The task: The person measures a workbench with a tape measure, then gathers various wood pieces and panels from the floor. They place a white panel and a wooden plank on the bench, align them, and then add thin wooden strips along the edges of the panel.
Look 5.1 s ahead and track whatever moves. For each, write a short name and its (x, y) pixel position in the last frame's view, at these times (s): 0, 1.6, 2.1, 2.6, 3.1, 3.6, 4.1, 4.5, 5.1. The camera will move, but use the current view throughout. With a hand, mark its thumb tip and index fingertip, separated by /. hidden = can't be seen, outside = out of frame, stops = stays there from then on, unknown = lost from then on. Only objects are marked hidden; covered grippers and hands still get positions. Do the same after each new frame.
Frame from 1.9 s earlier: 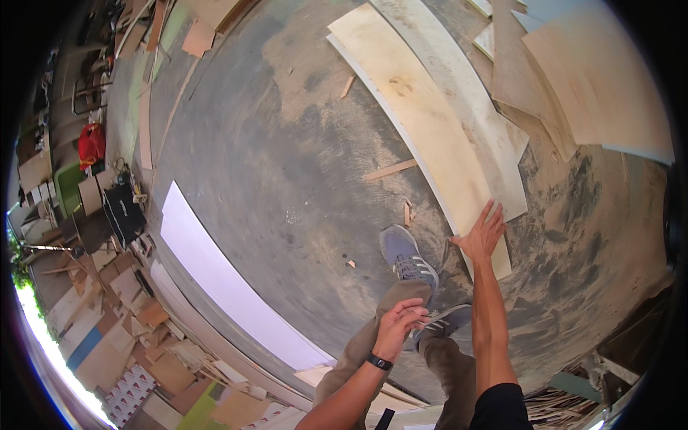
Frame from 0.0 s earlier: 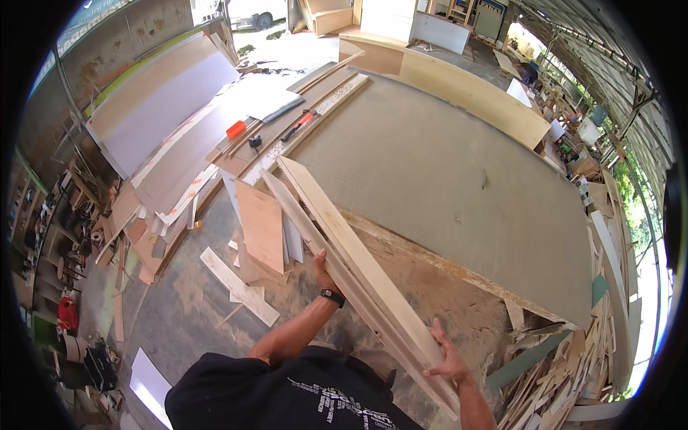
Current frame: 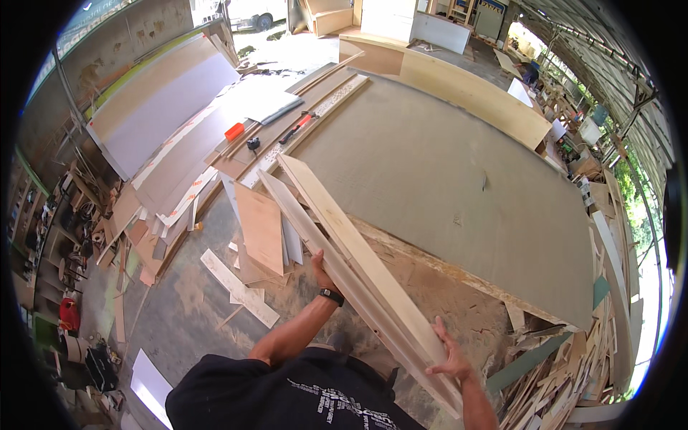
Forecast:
long bare plywood plank: (363, 256) (378, 189) (383, 181) (388, 177) (387, 185) (387, 185) (392, 173) (398, 179) (408, 177)
long white laminated plank: (349, 282) (363, 239) (367, 223) (374, 210) (371, 211) (373, 208) (377, 206) (378, 209) (394, 206)
left hand: (317, 249)/(334, 243) (323, 227)/(329, 234) (336, 203)/(336, 214) (360, 193)/(340, 192) (366, 220)/(367, 179) (366, 213)/(369, 174) (366, 209)/(367, 170) (366, 209)/(368, 171) (366, 186)/(361, 165)
right hand: (425, 372)/(437, 319) (443, 222)/(431, 199) (440, 221)/(431, 197) (455, 203)/(461, 195) (477, 235)/(487, 237) (479, 232)/(488, 236) (479, 231)/(486, 235) (480, 236)/(486, 239) (479, 296)/(481, 302)

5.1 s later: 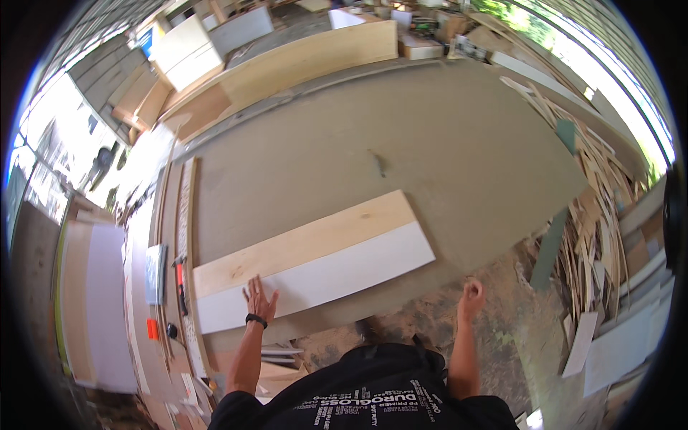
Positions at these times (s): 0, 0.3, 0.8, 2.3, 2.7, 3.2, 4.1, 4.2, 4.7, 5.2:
pinkish-white rectangular panel: (581, 344) (581, 344) (581, 344) (581, 344) (581, 344) (581, 344) (576, 343) (578, 343) (606, 353) (618, 331)
left hand: (277, 293)/(255, 276) (361, 284)/(353, 264) (498, 282)/(493, 276) (555, 202)/(560, 198) (561, 212)/(562, 203) (575, 274)/(570, 271) (577, 318)/(570, 312) (579, 319)/(574, 313) (616, 355)/(614, 356) (638, 338)/(636, 339)
right hand: (466, 284)/(472, 283) (473, 395)/(474, 400) (486, 394)/(482, 397) (566, 352)/(563, 354) (565, 345)/(562, 346) (580, 355)/(577, 356) (590, 350)/(588, 353) (590, 350)/(588, 353) (585, 369)/(579, 369) (618, 373)/(617, 364)

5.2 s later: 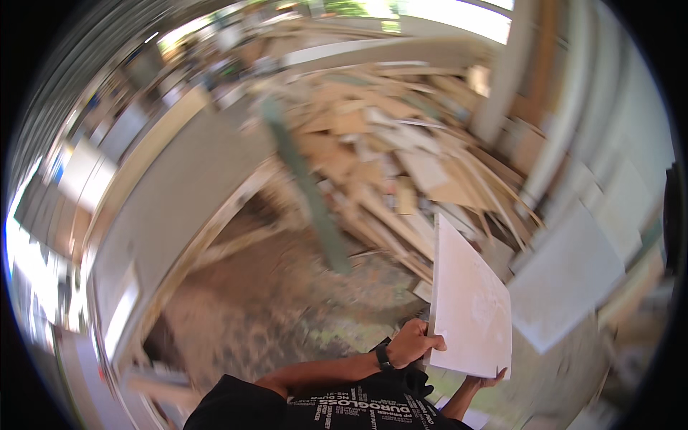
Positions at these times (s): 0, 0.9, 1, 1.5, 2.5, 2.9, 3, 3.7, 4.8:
long bare plywood plank: (116, 296) (116, 296) (116, 296) (116, 296) (116, 296) (116, 296) (116, 296) (121, 310) (118, 311)
long white laminated plank: (123, 314) (123, 314) (123, 314) (123, 314) (123, 314) (123, 314) (123, 314) (128, 329) (124, 329)
pinkish-white rectangular panel: (470, 301) (147, 329) (138, 334) (129, 359) (131, 368) (137, 366) (137, 366) (175, 368) (167, 374)
left hand: (441, 345)/(441, 344) (146, 384)/(147, 379) (141, 391)/(140, 387) (136, 404)/(135, 402) (135, 401)/(136, 399) (138, 405)/(139, 404) (130, 401)/(129, 402) (116, 306)/(115, 304) (114, 308)/(113, 306)
right hand: (503, 371)/(498, 352) (203, 330)/(201, 319) (180, 336)/(179, 327) (148, 361)/(148, 354) (145, 381)/(150, 382) (147, 381)/(150, 380) (147, 383)/(150, 382) (168, 400)/(171, 401) (153, 394)/(153, 401)

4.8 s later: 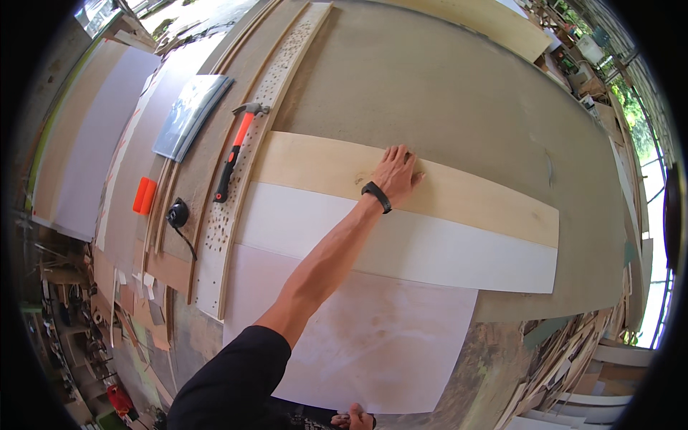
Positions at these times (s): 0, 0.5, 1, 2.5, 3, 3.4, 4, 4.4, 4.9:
long bare plywood plank: (417, 185) (419, 174) (427, 158) (434, 140) (436, 134) (436, 129) (436, 124) (436, 121) (436, 115)
long white laminated plank: (403, 243) (405, 231) (414, 210) (425, 190) (427, 182) (428, 177) (427, 171) (428, 166) (429, 161)
pinkish-white rectangular panel: (355, 335) (355, 325) (354, 308) (355, 288) (356, 281) (358, 274) (359, 265) (361, 260) (363, 253)
left hand: (421, 173)/(411, 155) (420, 166)/(411, 146) (421, 143)/(414, 123) (425, 124)/(418, 104) (426, 118)/(420, 99) (427, 113)/(420, 95) (427, 108)/(421, 90) (427, 104)/(421, 86) (426, 99)/(421, 80)
right hand: (353, 405)/(340, 414) (356, 399)/(344, 408) (356, 383)/(349, 391) (360, 370)/(345, 379) (363, 363)/(347, 373) (364, 358)/(348, 369) (369, 350)/(354, 359) (368, 345)/(356, 351) (371, 336)/(357, 344)

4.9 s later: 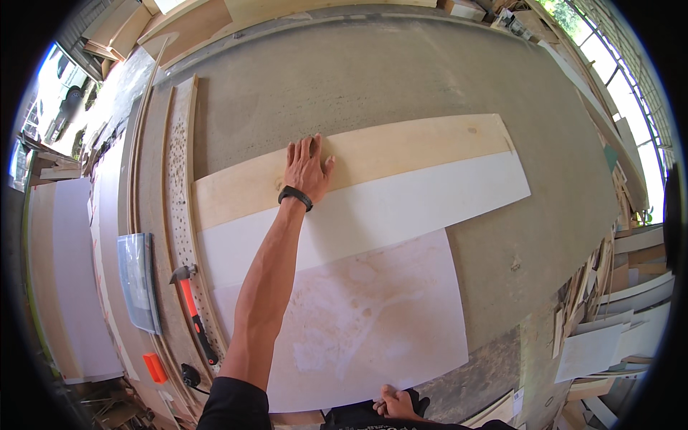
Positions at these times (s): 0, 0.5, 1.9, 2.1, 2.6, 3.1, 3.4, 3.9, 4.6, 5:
long bare plywood plank: (350, 156) (347, 150) (346, 139) (345, 136) (342, 131) (339, 123) (339, 117) (335, 87) (329, 72) (329, 72)
long white laminated plank: (363, 217) (361, 210) (360, 195) (359, 192) (357, 186) (354, 175) (352, 165) (349, 128) (341, 105) (341, 105)
pinkish-white rectangular panel: (344, 321) (341, 313) (341, 299) (340, 295) (338, 288) (335, 275) (334, 268) (327, 234) (320, 221) (320, 221)
left hand: (330, 157)/(315, 134) (326, 151)/(311, 128) (348, 169)/(310, 116) (346, 164)/(308, 112) (342, 156)/(306, 107) (337, 147)/(304, 100) (333, 143)/(302, 100) (311, 139)/(282, 117) (305, 315)/(276, 301) (347, 385)/(323, 385)
right hand: (382, 386)/(375, 393) (379, 381)/(372, 389) (375, 374)/(370, 379) (374, 370)/(368, 379) (373, 364)/(366, 370) (369, 357)/(364, 364) (363, 353)/(360, 357) (350, 313)/(344, 316) (365, 329)/(359, 338) (460, 343)/(456, 346)

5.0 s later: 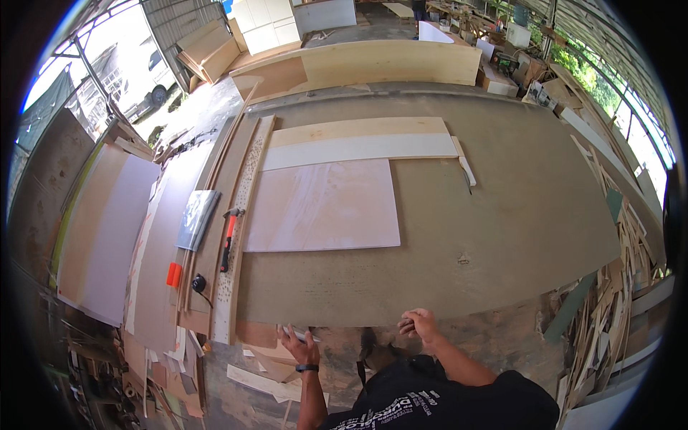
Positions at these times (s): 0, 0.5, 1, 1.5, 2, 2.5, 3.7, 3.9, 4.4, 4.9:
long bare plywood plank: (357, 128) (357, 128) (357, 128) (357, 128) (357, 128) (357, 128) (362, 130) (360, 133) (373, 113) (421, 121)
long white laminated plank: (359, 148) (359, 148) (359, 148) (359, 148) (359, 148) (359, 148) (363, 154) (363, 158) (377, 137) (414, 161)
small white offcut strip: (468, 171) (468, 171) (468, 171) (475, 157) (474, 149) (453, 128) hidden hidden hidden hidden
left hand: (308, 334)/(290, 324) (369, 344)/(352, 337) (382, 326)/(369, 345) (378, 330)/(367, 350) (380, 329)/(370, 346) (384, 325)/(374, 346) (390, 328)/(380, 350) (391, 323)/(381, 345) (392, 317)/(383, 341) (418, 262)/(416, 245)
right hand: (406, 314)/(404, 319) (520, 228)/(519, 219) (489, 195)/(490, 186) (487, 172)/(489, 169) (479, 149)/(475, 143) (449, 142)/(454, 136) (436, 130)/(439, 134) (439, 127)/(441, 132) (447, 104)/(437, 110) (494, 136)/(485, 135)

